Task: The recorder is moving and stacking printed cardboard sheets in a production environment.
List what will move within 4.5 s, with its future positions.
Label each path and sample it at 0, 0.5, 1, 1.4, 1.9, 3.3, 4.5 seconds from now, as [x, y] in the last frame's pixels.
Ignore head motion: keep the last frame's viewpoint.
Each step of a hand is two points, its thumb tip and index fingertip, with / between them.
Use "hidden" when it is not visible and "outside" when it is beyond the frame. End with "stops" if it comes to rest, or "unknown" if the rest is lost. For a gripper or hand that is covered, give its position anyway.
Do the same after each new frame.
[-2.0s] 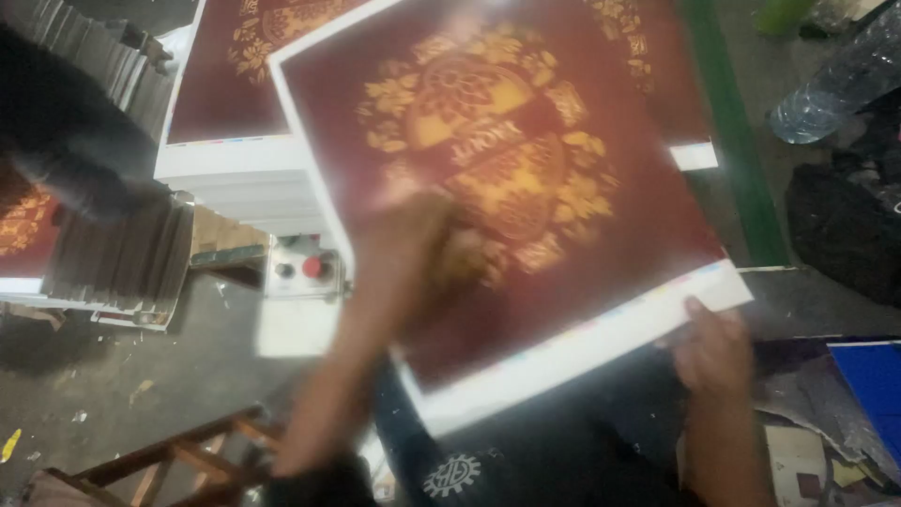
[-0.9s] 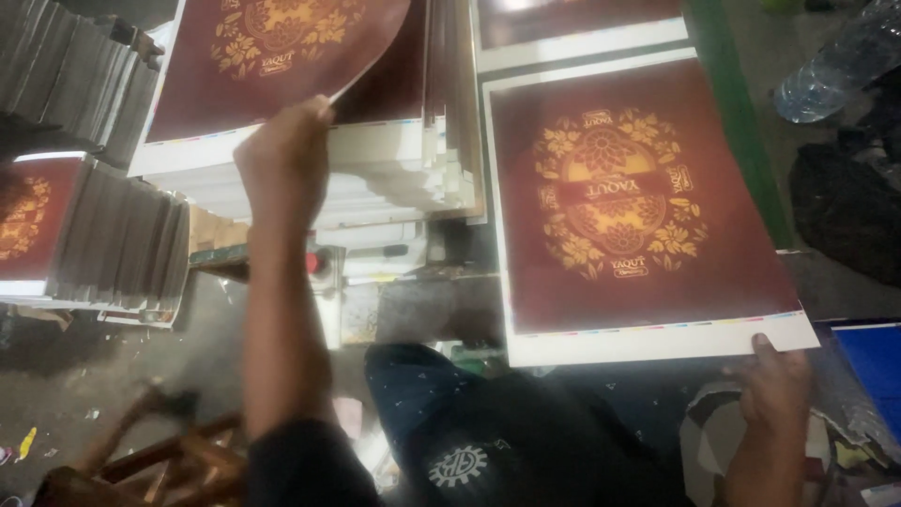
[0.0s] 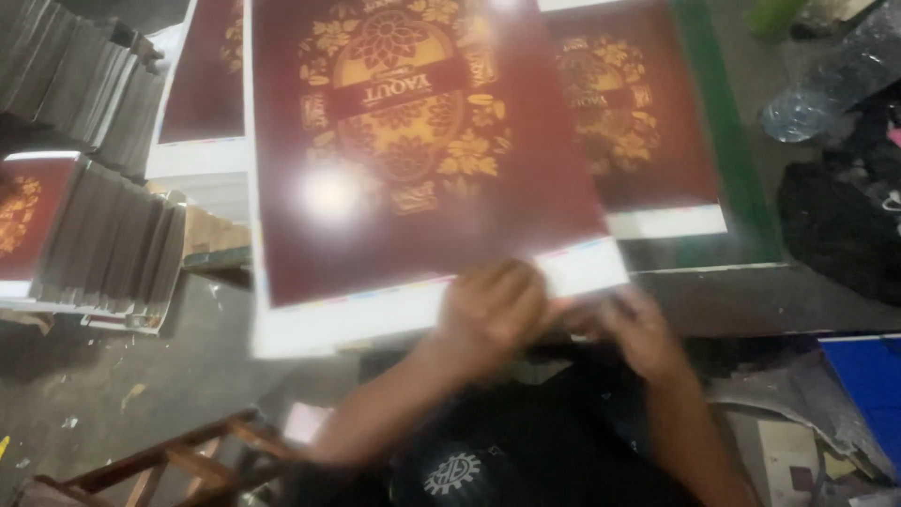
maroon and gold printed sheet: [408, 120] [506, 143] [631, 179] [629, 203] [615, 177] hidden hidden
maroon and gold printed sheet: [208, 70] [208, 70] [208, 70] [316, 54] [345, 63] [573, 169] [605, 172]
maroon and gold printed sheet: hidden hidden hidden hidden [188, 73] [188, 73] [324, 97]
left hand: [561, 301]/[536, 288] [513, 280]/[501, 244] [410, 176]/[366, 120] [363, 125]/[361, 102] [389, 171]/[382, 187] [394, 171]/[359, 124] [424, 211]/[417, 209]
right hand: [613, 305]/[599, 283] [673, 289]/[666, 279] [745, 338]/[751, 328] [739, 342]/[743, 324] [703, 300]/[705, 297] [721, 322]/[724, 294] [718, 295]/[721, 288]

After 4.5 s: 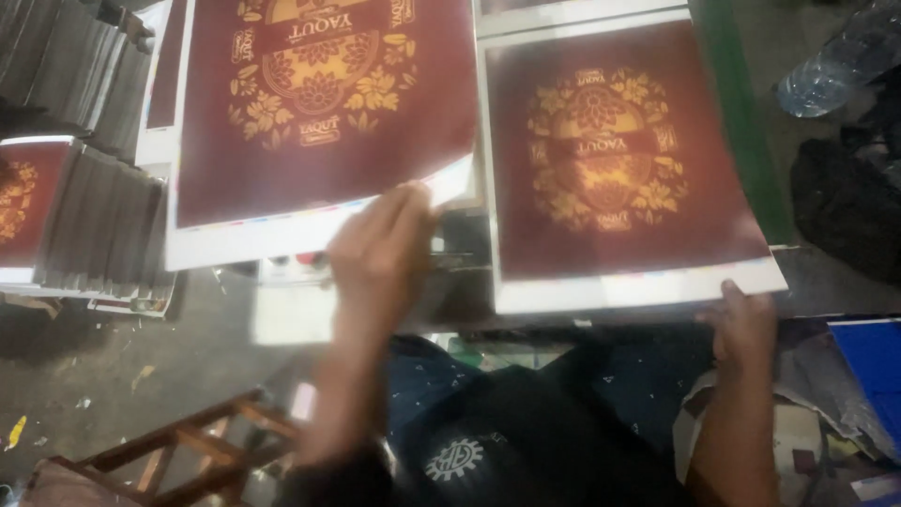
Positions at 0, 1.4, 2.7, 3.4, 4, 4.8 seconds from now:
maroon and gold printed sheet: [324, 77] [587, 165] [613, 149] [582, 2] stops
maroon and gold printed sheet: [163, 77] [163, 77] [326, 91] [437, 109] [605, 165] [623, 196]
maroon and gold printed sheet: hidden hidden [175, 92] [175, 92] [175, 92] [285, 47]
left hand: [429, 199]/[422, 196] [410, 143]/[366, 85] [441, 188]/[437, 192] [592, 318]/[578, 274] [398, 145]/[376, 99] [325, 78]/[332, 93]
right hand: [729, 284]/[731, 277] [736, 321]/[732, 317] [736, 266]/[736, 257] [632, 264]/[613, 268] [756, 319]/[767, 293] [757, 335]/[762, 318]

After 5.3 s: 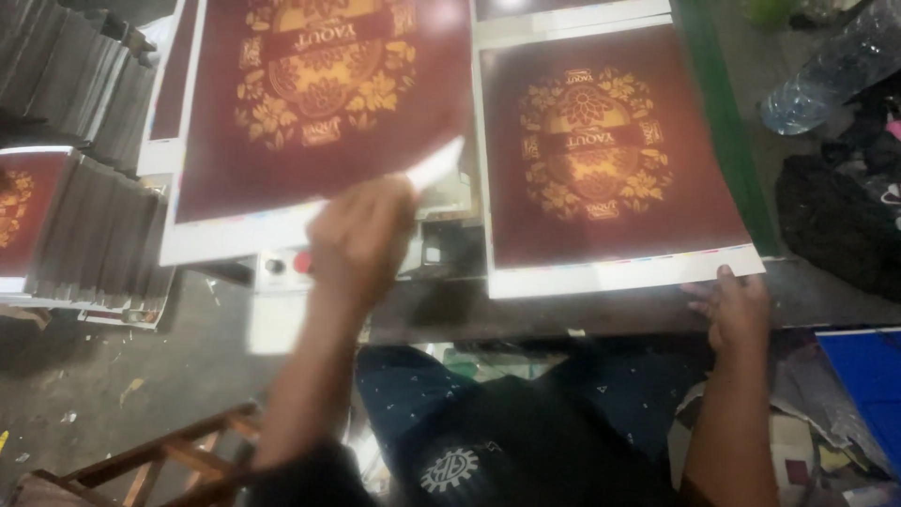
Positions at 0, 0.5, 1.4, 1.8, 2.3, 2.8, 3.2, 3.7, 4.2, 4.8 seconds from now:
maroon and gold printed sheet: [605, 152] [569, 26] [569, 26] [569, 26] [569, 26] hidden hidden hidden hidden hidden
maroon and gold printed sheet: [324, 77] [416, 117] [617, 183] [627, 204] [608, 185] [599, 121] stops
maroon and gold printed sheet: [169, 77] [169, 77] [285, 62] [268, 62] [308, 83] [290, 68] [277, 66] [449, 104] [629, 166] [619, 192]
maroon and gold printed sheet: hidden hidden hidden hidden hidden hidden [436, 73] [436, 73] [436, 73] [323, 79]
left hand: [412, 185]/[401, 205] [565, 288]/[552, 279] [385, 166]/[368, 120] [318, 72]/[323, 93] [414, 173]/[404, 180] [407, 182]/[397, 180] [375, 156]/[373, 165] [568, 340]/[561, 303] [430, 231]/[400, 184] [356, 206]/[361, 207]
right hand: [724, 267]/[722, 254] [597, 301]/[558, 295] [754, 342]/[763, 324] [749, 345]/[750, 331] [727, 312]/[729, 297] [714, 287]/[726, 275] [613, 271]/[607, 246] [611, 274]/[591, 275] [764, 326]/[784, 295] [740, 321]/[751, 310]

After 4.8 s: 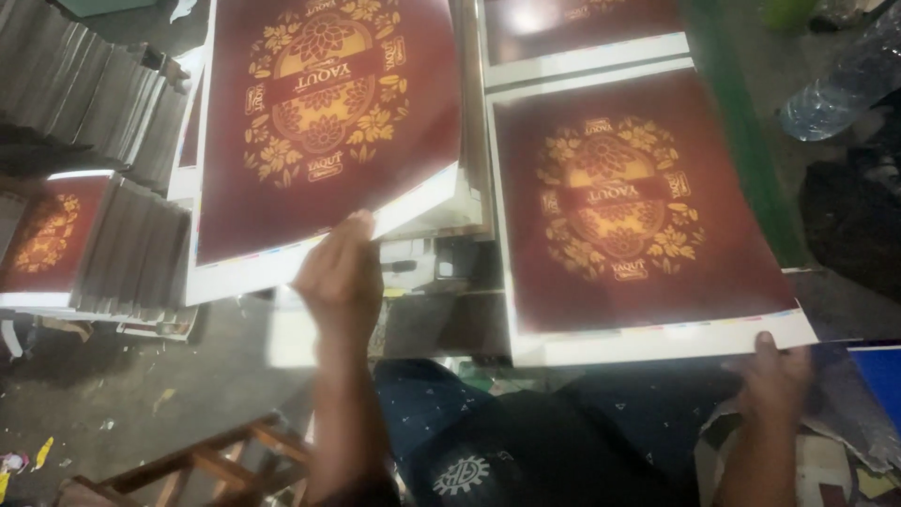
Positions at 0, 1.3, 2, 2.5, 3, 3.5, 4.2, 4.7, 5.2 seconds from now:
maroon and gold printed sheet: [629, 204] hidden [566, 34] [566, 34] hidden hidden hidden hidden hidden
maroon and gold printed sheet: [327, 106] [544, 121] [644, 213] [622, 205] [604, 145] [558, 11] stops
maroon and gold printed sheet: [187, 141] [187, 141] [296, 77] [318, 94] [311, 100] [463, 102] [617, 169] [628, 205] [622, 189]
maroon and gold printed sheet: hidden hidden hidden [181, 111] [181, 111] [181, 111] [181, 111] [302, 72] [316, 73]
left hand: [363, 225]/[368, 225] [523, 268]/[508, 252] [372, 154]/[370, 158] [406, 187]/[399, 198] [425, 217]/[418, 217] [599, 340]/[603, 314] [416, 204]/[375, 148] [372, 150]/[378, 143] [415, 194]/[397, 196]
right hand: [766, 336]/[778, 324] [690, 288]/[673, 299] [764, 350]/[762, 343] [726, 340]/[722, 344] [715, 279]/[702, 276] [617, 301]/[582, 286] [750, 326]/[750, 311] [751, 340]/[746, 339] [732, 318]/[732, 315]

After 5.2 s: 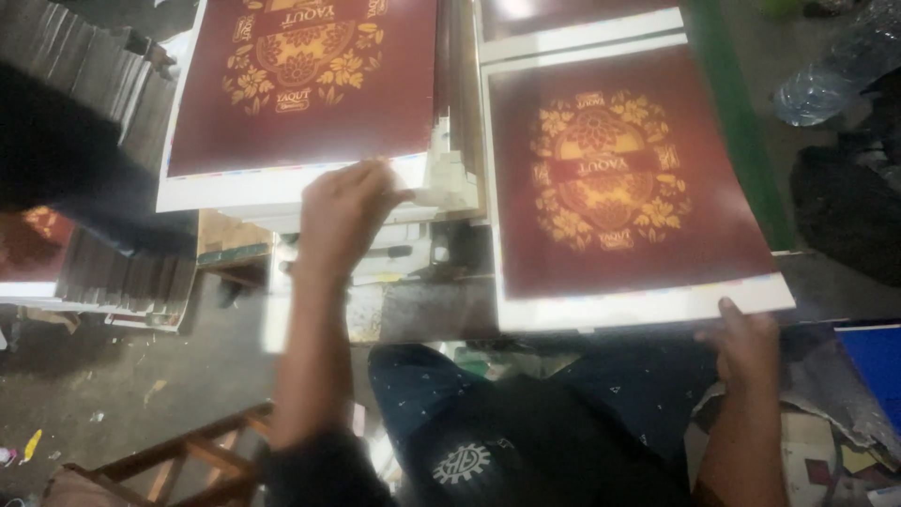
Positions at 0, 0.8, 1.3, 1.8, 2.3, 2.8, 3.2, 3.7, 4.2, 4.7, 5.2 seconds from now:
maroon and gold printed sheet: [619, 176] [612, 98] [612, 98] [612, 98] [612, 98] hidden hidden hidden hidden hidden hidden
maroon and gold printed sheet: [303, 63] [358, 114] [478, 152] [617, 160] [592, 157] [588, 161] [526, 88] stops
maroon and gold printed sheet: hidden [180, 108] [180, 108] [289, 63] [289, 57] [287, 103] [265, 102] [428, 135] [575, 162] [642, 215] [606, 195]
maroon and gold printed sheet: hidden hidden hidden hidden hidden hidden [391, 137] [391, 137] [254, 164] [303, 158] [284, 162]
left hand: [409, 187]/[391, 190] [549, 262]/[538, 250] [499, 282]/[480, 244] [387, 192]/[373, 166] [369, 172]/[366, 178] [392, 226]/[381, 222] [316, 204]/[322, 209] [592, 370]/[586, 329] [445, 299]/[406, 249] [339, 263]/[345, 247] [320, 285]/[337, 268]
right hand: [726, 302]/[725, 299] [595, 291]/[576, 254] [692, 290]/[697, 267] [770, 317]/[772, 300] [742, 302]/[745, 290] [730, 256]/[738, 246] [681, 288]/[687, 267] [604, 288]/[577, 283] [757, 321]/[770, 302] [803, 368]/[824, 339] [751, 313]/[757, 299]

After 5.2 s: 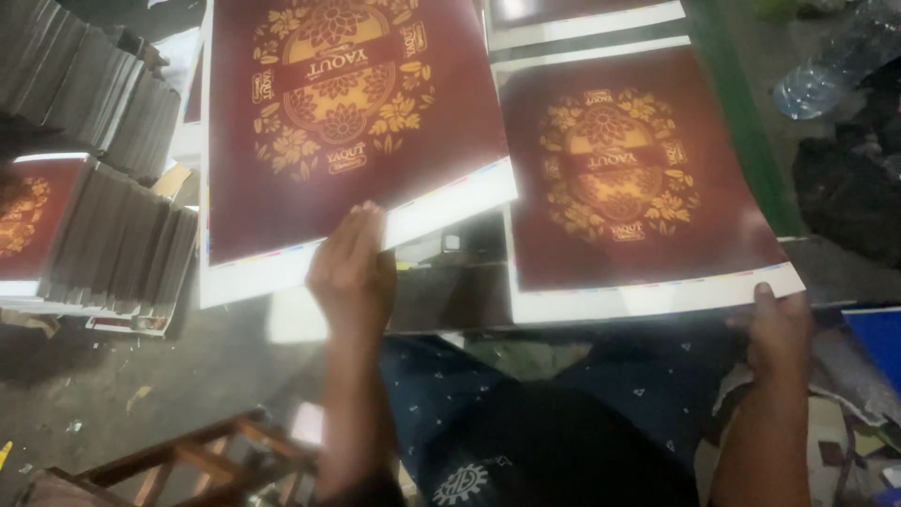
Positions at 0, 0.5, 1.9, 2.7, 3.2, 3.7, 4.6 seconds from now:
maroon and gold printed sheet: [626, 169] outside outside outside outside hidden hidden
maroon and gold printed sheet: [345, 92] [380, 82] [684, 124] [630, 125] [633, 66] stops
maroon and gold printed sheet: [203, 77] [203, 77] [203, 77] [329, 7] [384, 49] [511, 62] [651, 162]
maroon and gold printed sheet: hidden hidden hidden [438, 68] [438, 68] [438, 68] outside
left hand: [359, 229]/[378, 213] [380, 234]/[397, 213] [425, 174]/[374, 122] [374, 95]/[371, 118] [471, 201]/[465, 200] [620, 278]/[612, 244] [404, 119]/[404, 103]
right hand: [763, 287]/[766, 276] [731, 245]/[746, 233] [725, 309]/[729, 288] [705, 261]/[707, 249] [671, 237]/[676, 228] [640, 236]/[622, 227] [767, 308]/[775, 287]

